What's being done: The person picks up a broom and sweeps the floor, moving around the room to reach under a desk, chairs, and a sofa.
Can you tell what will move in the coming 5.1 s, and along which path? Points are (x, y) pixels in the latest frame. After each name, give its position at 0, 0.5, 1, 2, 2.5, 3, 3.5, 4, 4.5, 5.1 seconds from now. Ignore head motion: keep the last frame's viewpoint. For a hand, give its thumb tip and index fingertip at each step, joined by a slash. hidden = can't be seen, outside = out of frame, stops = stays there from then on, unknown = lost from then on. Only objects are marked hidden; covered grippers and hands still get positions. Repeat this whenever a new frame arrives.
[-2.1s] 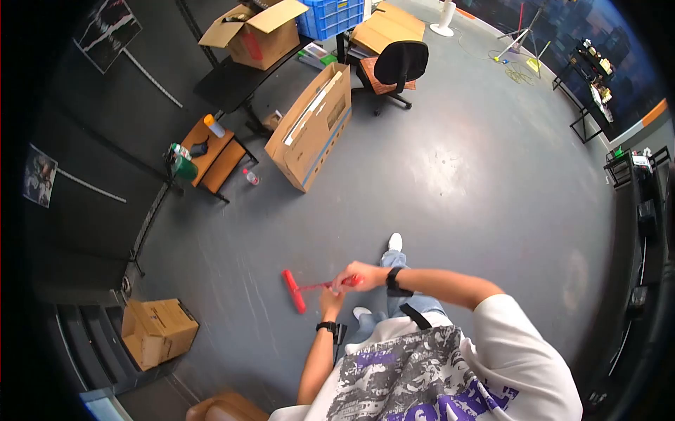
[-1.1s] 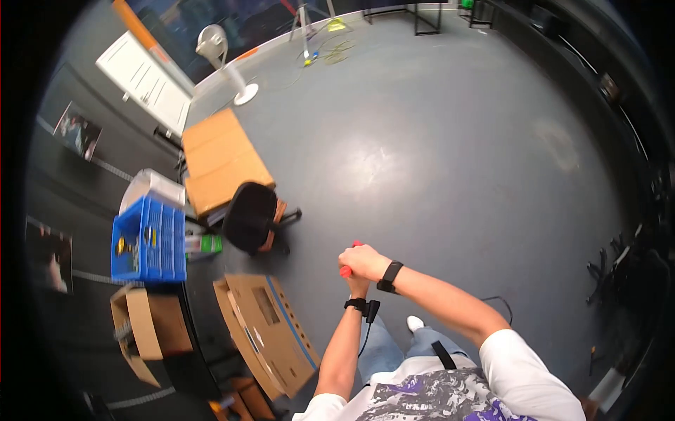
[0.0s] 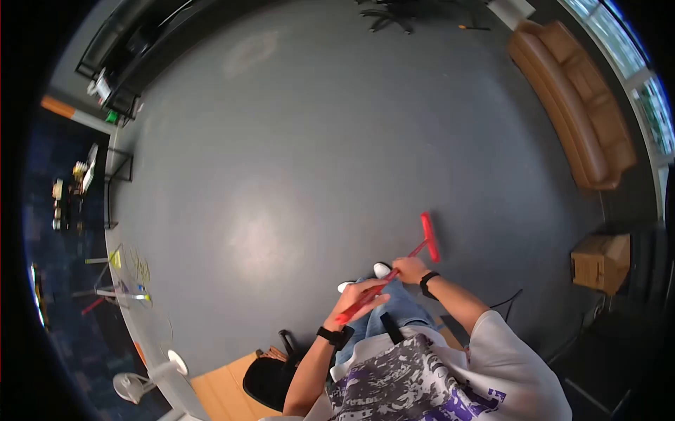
red broom: (390, 277) (480, 241) (428, 258) (203, 282) (388, 225) (458, 204) (332, 211) (192, 240) (266, 181) (434, 130)
left hand: (384, 296)/(384, 284) (471, 259)/(472, 253) (408, 278)/(411, 270) (183, 315)/(185, 308) (354, 247)/(355, 241) (438, 220)/(440, 215) (268, 246)/(273, 240) (170, 257)/(172, 250) (216, 202)/(222, 191) (413, 129)/(417, 125)
right hand: (397, 272)/(396, 270) (472, 247)/(474, 242) (427, 267)/(430, 258) (218, 286)/(220, 285) (397, 233)/(400, 230) (438, 224)/(447, 212) (314, 234)/(308, 231) (202, 256)/(202, 256) (286, 195)/(284, 194) (427, 153)/(432, 150)

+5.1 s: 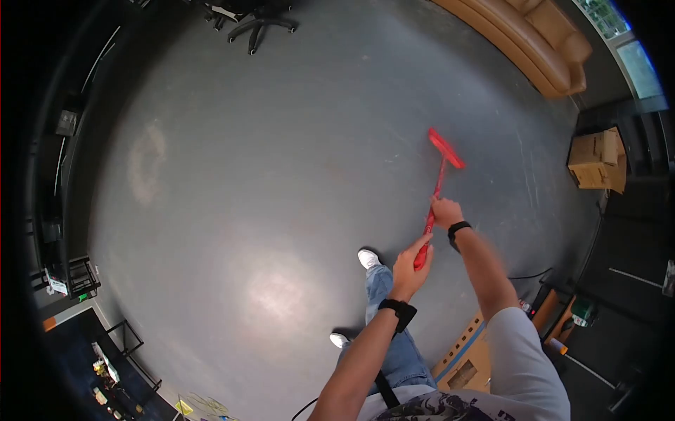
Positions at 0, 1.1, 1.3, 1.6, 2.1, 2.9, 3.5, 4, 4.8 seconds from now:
red broom: (436, 200) (208, 384) (199, 375) (233, 281) (373, 143) (181, 324) (137, 318) (223, 139) (156, 228)
left hand: (429, 249)/(428, 236) (206, 419)/(200, 411) (196, 418)/(189, 409) (203, 348)/(200, 335) (350, 177)/(352, 166) (157, 370)/(155, 361) (121, 353)/(120, 348) (177, 180)/(181, 173) (116, 277)/(117, 269)
right hand: (429, 215)/(432, 208) (224, 378)/(226, 376) (217, 363)/(220, 361) (258, 271)/(263, 268) (374, 165)/(374, 153) (195, 337)/(196, 335) (161, 325)/(161, 323) (247, 157)/(247, 153) (164, 253)/(167, 252)

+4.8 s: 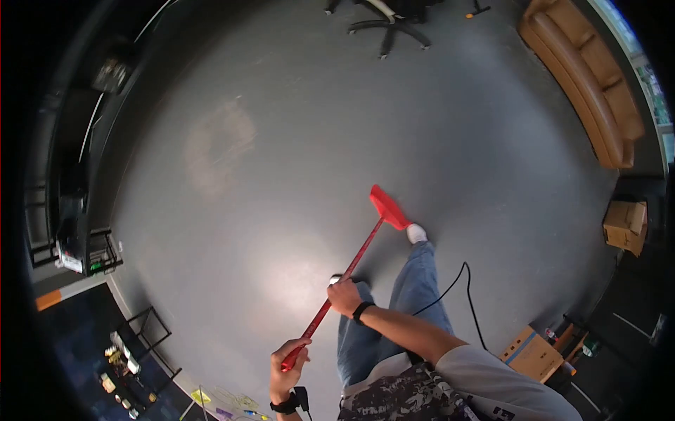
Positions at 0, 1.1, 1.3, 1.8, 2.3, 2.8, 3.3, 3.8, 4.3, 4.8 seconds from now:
red broom: (346, 276) (400, 194) (452, 152) (402, 161) (205, 277) (216, 193) (396, 82) (293, 115) (158, 227) (137, 240)
left hand: (305, 352)/(307, 342) (382, 255)/(382, 243) (444, 182)/(443, 175) (368, 204)/(370, 193) (184, 327)/(182, 320) (181, 247)/(180, 234) (369, 84)/(372, 82) (245, 124)/(250, 117) (128, 255)/(129, 247) (111, 256)/(111, 249)
right hand: (333, 296)/(336, 294) (406, 207)/(406, 201) (451, 173)/(451, 169) (396, 192)/(398, 190) (223, 299)/(224, 297) (241, 213)/(245, 208) (399, 111)/(399, 107) (306, 141)/(310, 138) (177, 248)/(181, 245) (163, 253)/(164, 250)

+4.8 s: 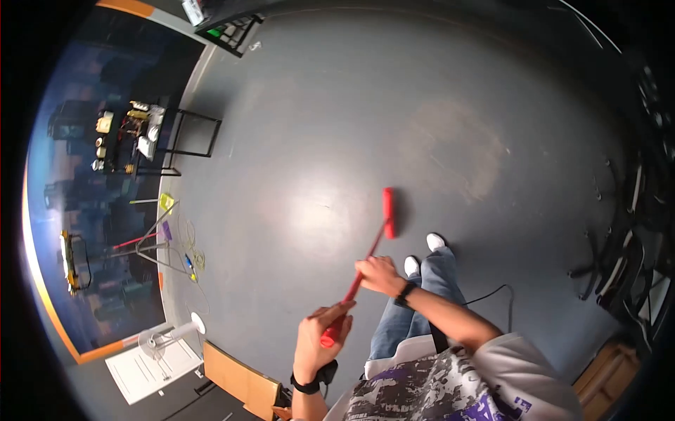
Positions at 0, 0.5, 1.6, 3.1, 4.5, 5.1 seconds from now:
red broom: (365, 263) (453, 258) (251, 216) (157, 191) (227, 259) (166, 233)
left hand: (350, 318)/(353, 303) (424, 271)/(425, 265) (218, 223)/(220, 221) (136, 202)/(138, 201) (187, 262)/(188, 261) (146, 245)/(146, 245)
right hand: (362, 275)/(364, 271) (445, 265)/(451, 259) (271, 228)/(278, 219) (163, 198)/(167, 199) (230, 252)/(232, 252) (173, 232)/(175, 232)

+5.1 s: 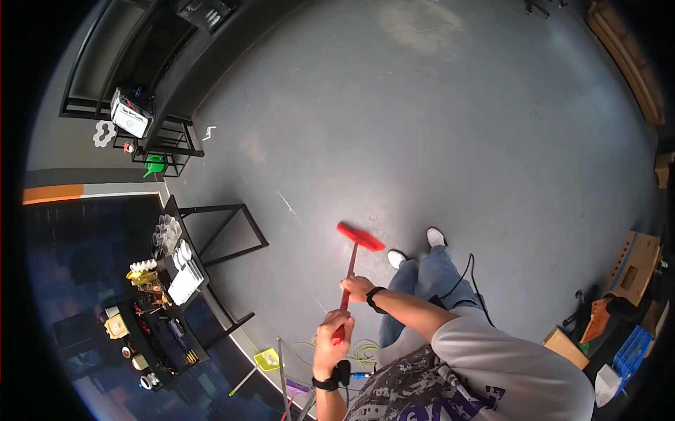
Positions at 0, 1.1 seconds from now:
red broom: (349, 279) (561, 149)
left hand: (353, 319)/(351, 320) (576, 160)/(573, 162)
right hand: (345, 293)/(346, 290) (545, 162)/(545, 155)

